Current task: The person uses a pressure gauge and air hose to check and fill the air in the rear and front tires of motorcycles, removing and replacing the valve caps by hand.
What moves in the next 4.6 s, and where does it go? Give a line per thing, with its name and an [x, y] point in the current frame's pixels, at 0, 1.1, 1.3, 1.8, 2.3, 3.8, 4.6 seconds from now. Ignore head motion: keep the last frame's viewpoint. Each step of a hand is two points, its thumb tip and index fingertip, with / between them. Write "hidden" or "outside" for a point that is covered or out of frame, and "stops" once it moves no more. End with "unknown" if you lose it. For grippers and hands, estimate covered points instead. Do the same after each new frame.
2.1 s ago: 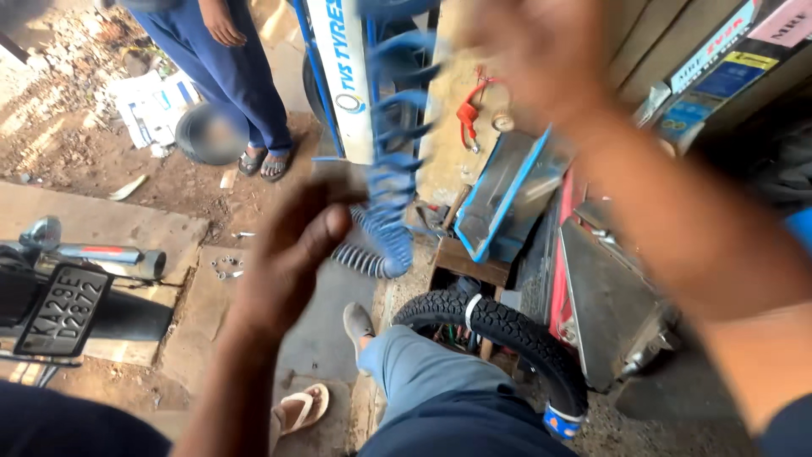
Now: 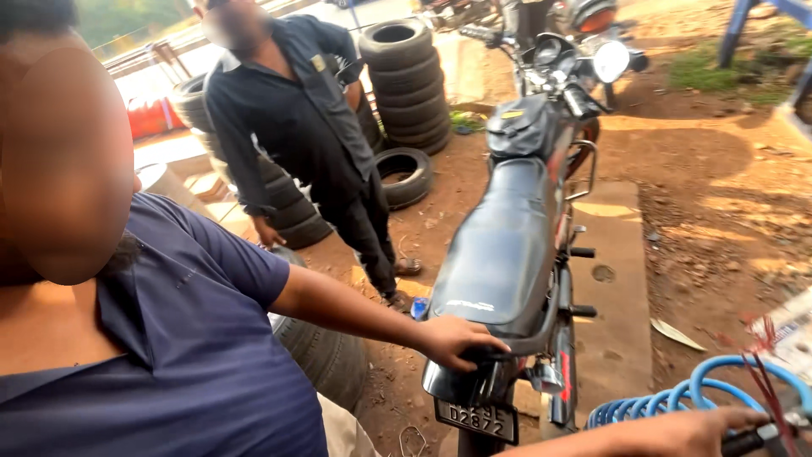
red tire pressure gauge: hidden [632, 300] [699, 223] [740, 82] [673, 99] [673, 51] [620, 123]
blue coiled air hose with nozzle: [691, 396] [657, 302] [718, 196] [761, 82] [765, 14] [697, 28] [642, 105]
left hand: [469, 370]/[506, 350] [637, 305]/[629, 289] [693, 217]/[687, 205] [731, 76]/[728, 62] [717, 93]/[708, 95] [693, 26]/[689, 29] [633, 104]/[630, 105]
right hand: [749, 436]/[748, 416] [790, 165]/[770, 172] [764, 169]/[741, 158] [774, 66]/[764, 76] [765, 6]/[765, 12] [697, 6]/[694, 13] [594, 56]/[594, 57]

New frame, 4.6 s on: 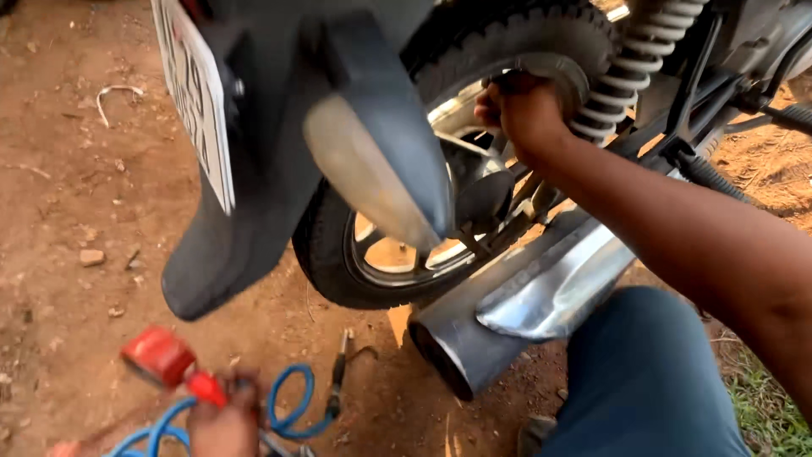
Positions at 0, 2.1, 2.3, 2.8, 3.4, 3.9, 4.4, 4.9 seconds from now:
red tire pressure gauge: [178, 369] [187, 325] [192, 348] [201, 365] [401, 334] [410, 331] [403, 327] [402, 314]
blue coiled air hose with nozzle: [241, 419] hidden outside outside outside outside [216, 433] [238, 373]
left hand: [256, 377]/[254, 366] [241, 352]/[242, 333] [263, 370]/[264, 351] [283, 381]/[288, 368] [337, 397]/[318, 366] [453, 402]/[425, 336] [432, 377]/[406, 342] [395, 347]/[383, 307]
right hand: [492, 92]/[487, 95] [457, 65]/[446, 62] [470, 77]/[464, 80] [480, 109]/[472, 117] [410, 303]/[407, 304] [452, 381]/[434, 345] [492, 308]/[435, 221] [424, 290]/[416, 287]

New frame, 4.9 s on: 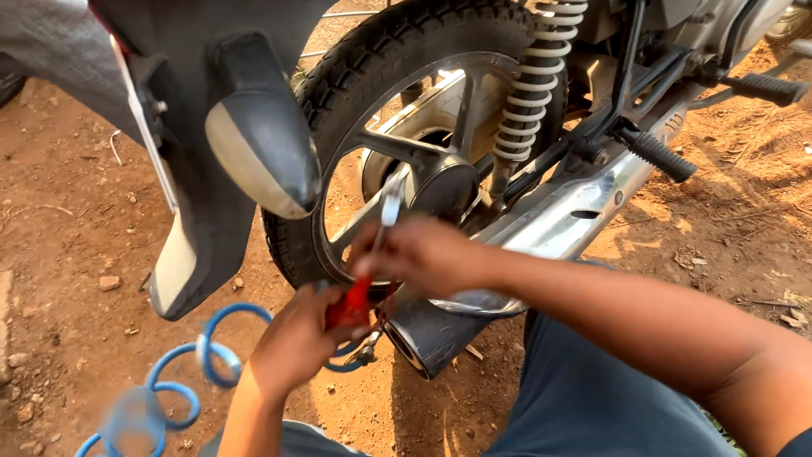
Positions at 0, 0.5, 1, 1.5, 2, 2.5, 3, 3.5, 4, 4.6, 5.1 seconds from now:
red tire pressure gauge: [355, 300] [427, 210] [426, 206] [426, 203] [427, 213] [427, 215] [356, 380] [403, 432] [400, 425] [398, 417] [398, 417]
blue coiled air hose with nozzle: [209, 362] [232, 375] [264, 362] [260, 371] [230, 394] [211, 392] [89, 450] outside outside [224, 395] [264, 344]
left hand: [358, 335]/[348, 300] [410, 265]/[394, 235] [416, 236]/[422, 252] [429, 242]/[427, 246] [436, 243]/[435, 244] [420, 273]/[409, 259] [193, 376]/[198, 362] [188, 403]/[194, 388] outside/[259, 438] [346, 366]/[340, 361] [426, 234]/[416, 233]
right hand: [356, 269]/[357, 271] [421, 132]/[421, 149] [434, 113]/[424, 131] [437, 92]/[427, 105] [436, 103]/[433, 112] [438, 113]/[439, 120] [378, 443]/[358, 418] [348, 382]/[355, 366] [268, 388]/[275, 400] [303, 300]/[315, 305] [428, 103]/[423, 114]

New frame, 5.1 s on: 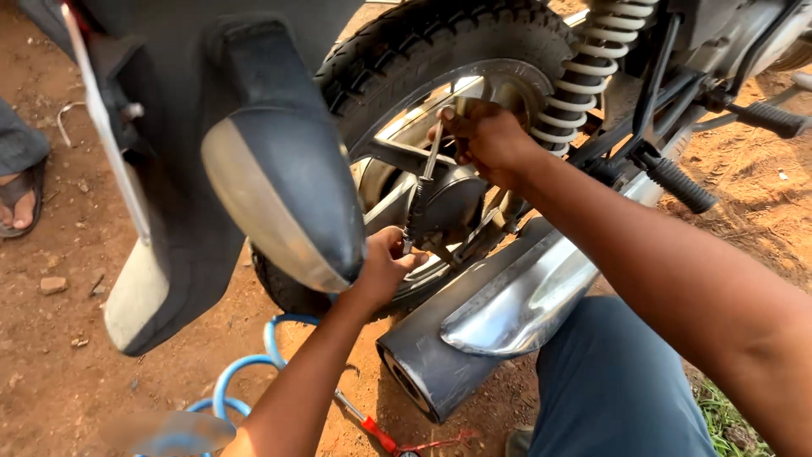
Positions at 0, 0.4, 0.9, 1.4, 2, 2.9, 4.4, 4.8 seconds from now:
red tire pressure gauge: [378, 434] [378, 434] [378, 434] [378, 434] [378, 434] [378, 434] [346, 373] [425, 220]
blue coiled air hose with nozzle: [247, 374] [265, 368] [262, 370] [264, 372] [255, 389] [238, 396] outside [251, 438]
left hand: [429, 250]/[417, 247] [436, 246]/[422, 241] [415, 244]/[407, 238] [413, 241]/[413, 243] [413, 244]/[410, 246] [415, 241]/[406, 245] [295, 396]/[306, 397] [342, 307]/[347, 307]
right hand: [441, 109]/[434, 119] [440, 105]/[434, 113] [446, 98]/[435, 118] [443, 90]/[434, 112] [441, 90]/[430, 112] [444, 90]/[432, 107] [360, 321]/[381, 303] [425, 173]/[433, 178]

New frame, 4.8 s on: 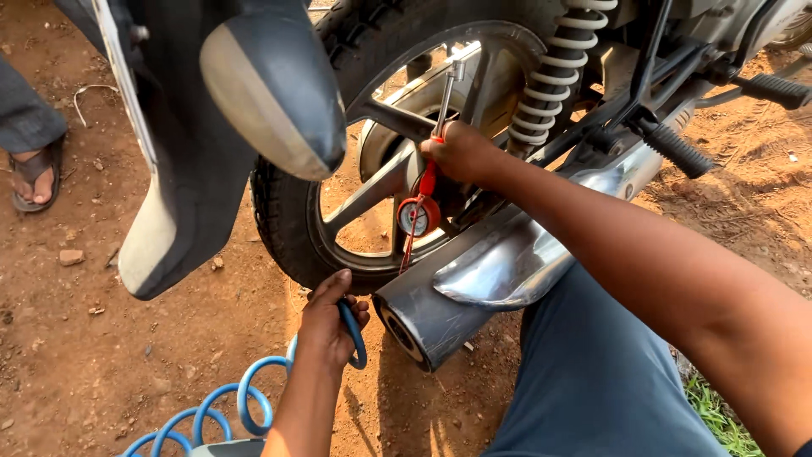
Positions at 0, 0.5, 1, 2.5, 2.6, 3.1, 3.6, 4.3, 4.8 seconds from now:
red tire pressure gauge: [424, 193] [423, 191] [428, 186] [419, 230] [420, 216] [426, 219] [431, 222] [433, 201] [429, 209]
blue coiled air hose with nozzle: [254, 394] [259, 380] [255, 359] [247, 348] [242, 345] [252, 355] [251, 357] [240, 363] [186, 432]
left hand: [341, 275]/[347, 276] [360, 273]/[362, 275] [377, 220]/[376, 221] [385, 209]/[387, 206] [384, 204]/[386, 201] [390, 202]/[391, 205] [410, 213]/[405, 212] [393, 221]/[402, 227] [333, 331]/[343, 337]
right hand: [423, 146]/[431, 151] [420, 141]/[426, 145] [430, 105]/[439, 127] [442, 99]/[433, 110] [442, 92]/[431, 103] [447, 49]/[432, 57] [451, 56]/[434, 60] [462, 68]/[440, 69] [437, 65]/[421, 75]

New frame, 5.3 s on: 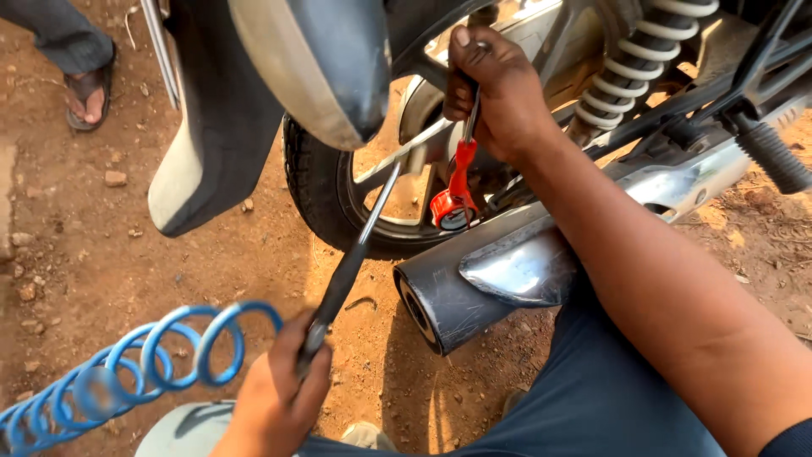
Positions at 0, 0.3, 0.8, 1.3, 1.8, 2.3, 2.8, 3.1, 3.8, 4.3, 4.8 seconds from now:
red tire pressure gauge: [458, 187] [471, 183] [470, 176] [472, 175] [476, 167] [477, 169] [476, 170] [477, 169] [477, 172] [473, 173] [459, 170]
blue coiled air hose with nozzle: [178, 349] [206, 283] [243, 278] [269, 270] [282, 268] [285, 267] [284, 268] [283, 268] [282, 270] [229, 304] [252, 342]
left hand: [324, 358]/[312, 318] [425, 231]/[394, 166] [444, 220]/[428, 167] [445, 192]/[446, 178] [438, 186]/[433, 166] [439, 184]/[437, 175] [440, 184]/[436, 174] [441, 185]/[436, 175] [442, 187]/[439, 177] [345, 263]/[343, 254] [372, 293]/[372, 287]
right hand: [463, 30]/[465, 65] [523, 13]/[504, 43] [506, 29]/[506, 46] [512, 25]/[505, 43] [505, 24]/[497, 36] [505, 24]/[501, 34] [505, 26]/[502, 32] [506, 23]/[501, 32] [507, 23]/[502, 35] [493, 38]/[503, 50] [475, 23]/[482, 51]

